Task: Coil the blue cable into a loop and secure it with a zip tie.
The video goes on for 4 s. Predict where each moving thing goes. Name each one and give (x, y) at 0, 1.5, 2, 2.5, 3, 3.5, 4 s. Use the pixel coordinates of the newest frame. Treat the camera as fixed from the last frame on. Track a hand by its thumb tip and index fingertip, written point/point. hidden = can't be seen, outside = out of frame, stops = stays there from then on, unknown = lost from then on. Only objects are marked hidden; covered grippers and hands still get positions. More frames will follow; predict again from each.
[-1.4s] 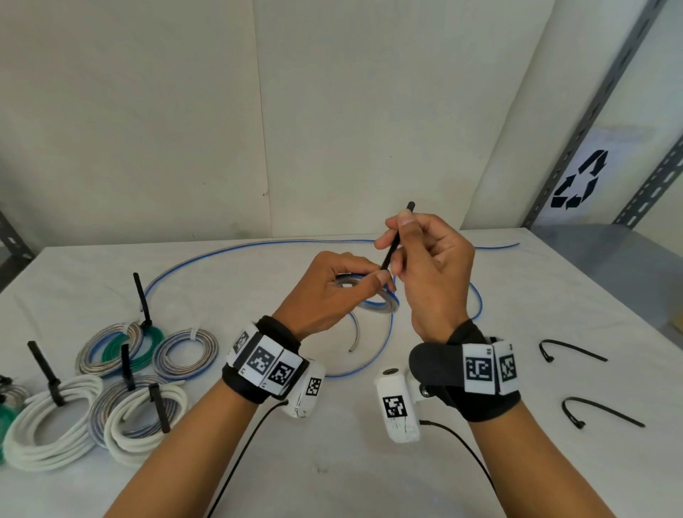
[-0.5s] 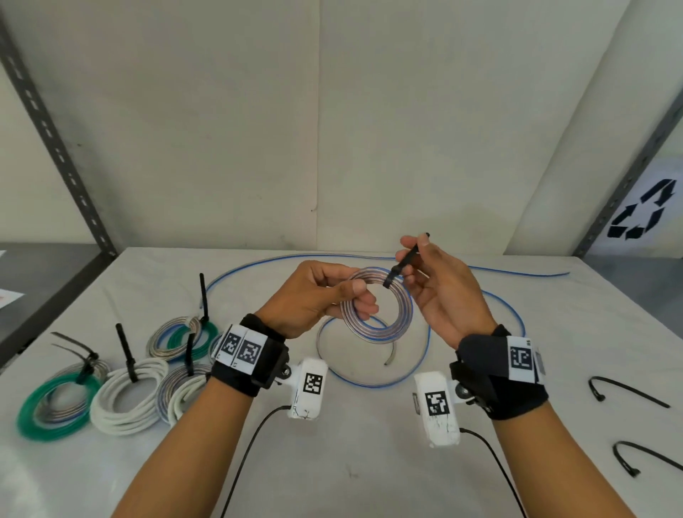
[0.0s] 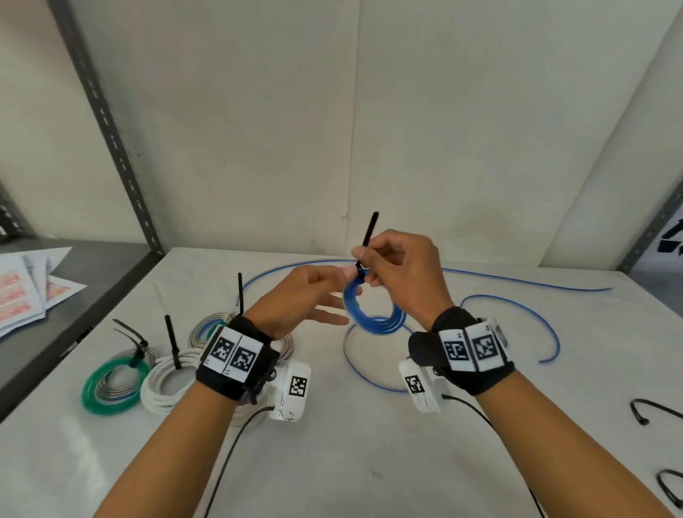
coiled blue cable: (375, 305) (192, 317) stops
black zip tie: (367, 238) (180, 292) stops
blue cable: (486, 298) (486, 298) (486, 298) (379, 338) (376, 329) (395, 317) (396, 273)
left hand: (350, 266)/(362, 279) (176, 241)/(175, 233) (356, 296)/(344, 294) (360, 222)/(361, 243) (375, 261)/(383, 265) (386, 277)/(388, 267) (377, 268)/(378, 253)
right hand: (356, 250)/(362, 258) (329, 332)/(326, 328) (407, 322)/(408, 318) (394, 266)/(398, 263) (408, 258)/(410, 258) (402, 263)/(405, 263) (389, 272)/(392, 279)

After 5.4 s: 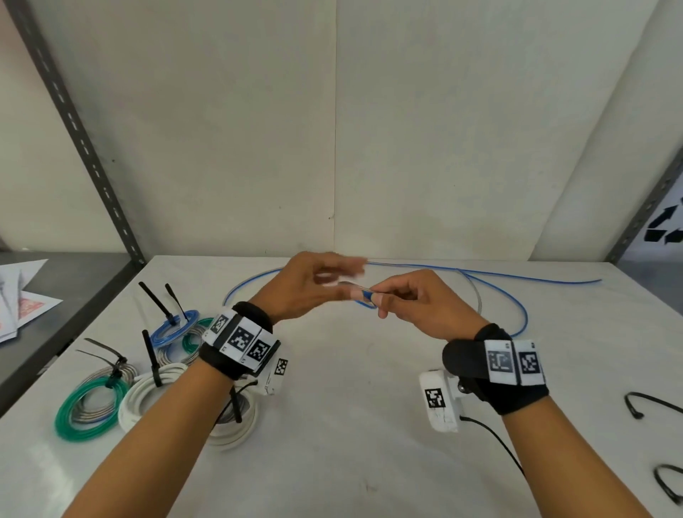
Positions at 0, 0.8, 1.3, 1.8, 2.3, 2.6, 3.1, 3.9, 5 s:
blue cable: (366, 297) (361, 266) (371, 292) (378, 285) (365, 266) (373, 272) (379, 296) (370, 270) (372, 270)
left hand: (359, 290)/(364, 269) (346, 256)/(355, 258) (359, 254)/(373, 285) (373, 247)/(358, 270) (335, 238)/(338, 264) (348, 251)/(358, 274) (376, 259)/(365, 290) (343, 238)/(351, 268) (344, 236)/(354, 267)
right hand: (376, 294)/(369, 302) (384, 260)/(379, 263) (386, 269)/(378, 281) (391, 265)/(383, 260) (382, 267)/(388, 263) (395, 268)/(395, 265) (390, 276)/(388, 274) (388, 268)/(390, 260) (389, 267)/(390, 251)

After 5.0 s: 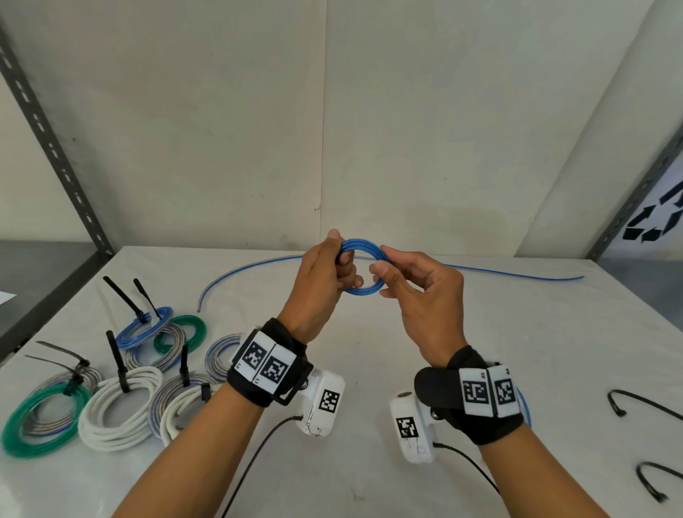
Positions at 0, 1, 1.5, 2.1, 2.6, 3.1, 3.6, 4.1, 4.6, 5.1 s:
blue cable: (362, 267) (364, 258) (368, 300) (353, 271) (371, 294) (350, 266) (356, 259) (363, 297) (354, 274) (364, 263)
left hand: (333, 231)/(343, 264) (351, 244)/(358, 249) (368, 247)/(366, 289) (328, 226)/(328, 260) (359, 252)/(363, 289) (329, 236)/(334, 260) (326, 237)/(335, 257) (355, 243)/(351, 290) (334, 230)/(330, 262) (345, 228)/(361, 261)
right hand: (381, 265)/(383, 248) (398, 260)/(397, 252) (384, 277)/(376, 269) (383, 268)/(380, 264) (385, 274)/(375, 261) (404, 264)/(399, 259) (383, 269)/(387, 259) (384, 282)/(382, 273) (391, 266)/(388, 259) (396, 264)/(396, 248)

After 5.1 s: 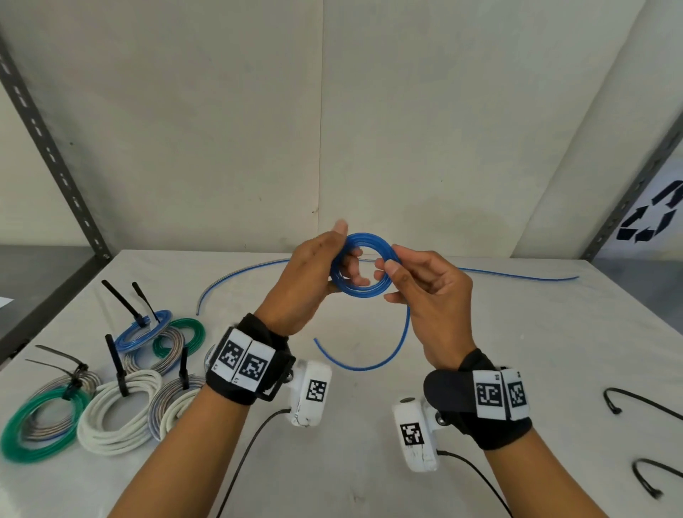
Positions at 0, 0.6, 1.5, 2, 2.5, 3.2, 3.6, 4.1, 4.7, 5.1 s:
blue cable: (363, 265) (370, 277) (365, 306) (338, 265) (356, 265) (348, 274) (358, 265) (382, 257) (385, 257) (364, 308)
left hand: (344, 230)/(360, 263) (357, 272)/(359, 269) (362, 255)/(355, 299) (313, 228)/(311, 258) (327, 240)/(335, 267) (335, 231)/(324, 263) (330, 224)/(334, 259) (363, 267)/(367, 261) (372, 270)/(375, 265) (367, 257)/(358, 301)
right hand: (394, 266)/(394, 250) (403, 266)/(396, 250) (385, 279)/(366, 267) (383, 273)/(383, 276) (385, 272)/(391, 268) (395, 271)/(392, 266) (385, 272)/(388, 258) (416, 259)/(418, 245) (405, 264)/(415, 248) (376, 291)/(371, 270)

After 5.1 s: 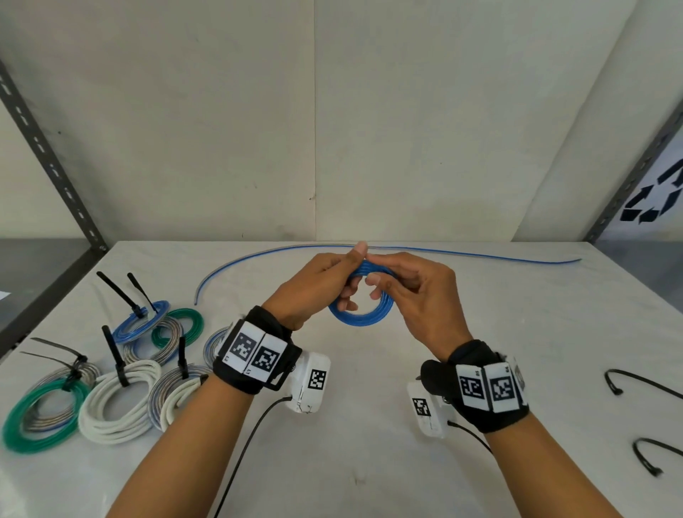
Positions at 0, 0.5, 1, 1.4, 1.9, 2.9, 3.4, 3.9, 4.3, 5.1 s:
blue cable: (362, 294) (364, 281) (350, 261) (353, 257) (355, 252) (536, 339) (543, 360) (397, 284) (334, 268) (337, 281)
black zip tie: (638, 378) (638, 378) (638, 378) (638, 378) (638, 378) (626, 370) (622, 368) (443, 247) (362, 250) (342, 261)
left hand: (364, 241)/(356, 286) (361, 258)/(372, 273) (341, 237)/(355, 249) (340, 233)/(357, 244) (339, 229)/(358, 241) (541, 299)/(534, 323) (544, 317)/(539, 339) (385, 254)/(385, 273) (315, 241)/(319, 258) (334, 238)/(351, 247)
right hand: (374, 276)/(368, 255) (390, 262)/(380, 244) (389, 258)/(387, 253) (384, 262)/(390, 256) (378, 262)/(388, 255) (567, 309)/(558, 308) (634, 368)/(636, 364) (440, 264)/(428, 254) (368, 245)/(360, 256) (354, 259)/(347, 282)

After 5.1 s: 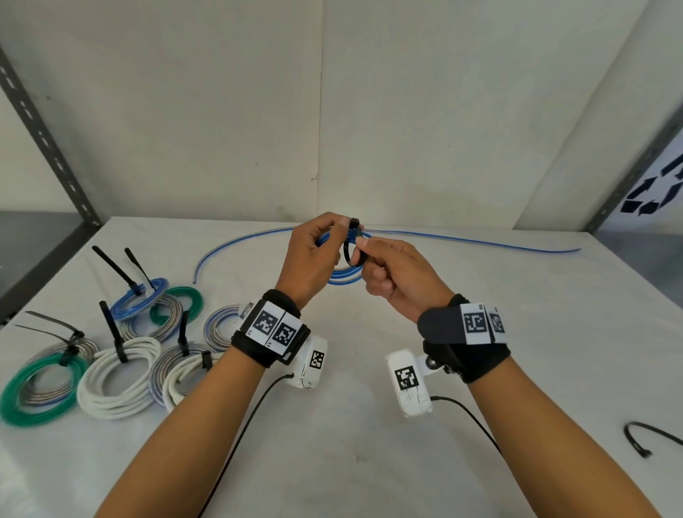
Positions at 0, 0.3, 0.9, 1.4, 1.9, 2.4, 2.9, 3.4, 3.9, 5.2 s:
blue cable: (343, 262) (346, 265) (351, 270) (353, 271) (361, 271) (373, 286) (379, 290) (376, 298) (353, 265) (309, 234)
black zip tie: (353, 239) (359, 244) (366, 249) (370, 252) (375, 249) (392, 248) (398, 246) (398, 248) (352, 234) (317, 204)
left hand: (341, 218)/(358, 227) (346, 223)/(360, 235) (354, 232)/(366, 244) (355, 230)/(368, 242) (362, 235)/(372, 246) (374, 245)/(382, 263) (385, 248)/(393, 266) (389, 262)/(391, 277) (344, 221)/(355, 235) (292, 227)/(298, 222)
right hand: (360, 240)/(354, 263) (365, 241)/(359, 264) (372, 243)/(367, 264) (370, 250)/(367, 272) (385, 230)/(379, 247) (401, 223)/(398, 229) (408, 216)/(398, 222) (400, 229)/(392, 235) (374, 247)/(371, 237) (339, 223)/(333, 221)

